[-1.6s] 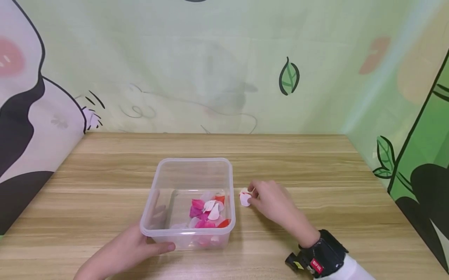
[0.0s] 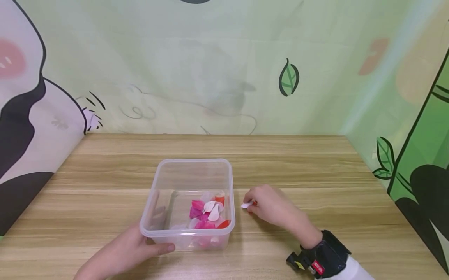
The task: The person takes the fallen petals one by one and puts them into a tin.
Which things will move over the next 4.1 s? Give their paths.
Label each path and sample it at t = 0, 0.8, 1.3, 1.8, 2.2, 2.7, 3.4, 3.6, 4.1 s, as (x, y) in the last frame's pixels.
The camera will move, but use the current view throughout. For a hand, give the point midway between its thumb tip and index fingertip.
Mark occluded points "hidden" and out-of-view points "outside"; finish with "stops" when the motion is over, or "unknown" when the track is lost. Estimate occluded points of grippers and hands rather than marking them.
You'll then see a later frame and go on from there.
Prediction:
white petal: (246, 205) (246, 187) (233, 188) (219, 195) (204, 207) stops
red petal: hidden (251, 207) (251, 207) (251, 207) (251, 207) (251, 207) (253, 207) (253, 204) (250, 188)
right hand: (242, 202) (242, 185) (230, 187) (222, 193) (235, 184) (249, 198) (253, 200) (254, 198) (247, 186)

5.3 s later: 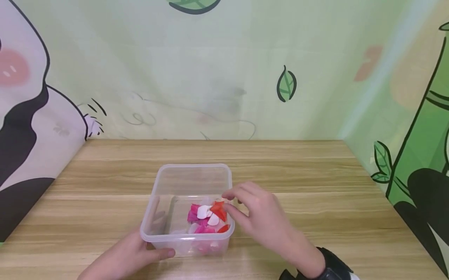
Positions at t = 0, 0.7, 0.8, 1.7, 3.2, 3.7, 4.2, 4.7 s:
cream petal: (252, 203) (252, 203) (252, 203) (254, 205) (231, 189) (221, 205) (211, 221) (211, 221)
right hand: (221, 198) (247, 183) (249, 187) (251, 198) (231, 185) (221, 194) (241, 182) (252, 199)

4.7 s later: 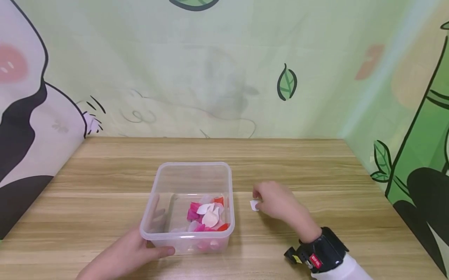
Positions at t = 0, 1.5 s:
small white petal: (255, 205) (237, 182)
right hand: (251, 198) (234, 181)

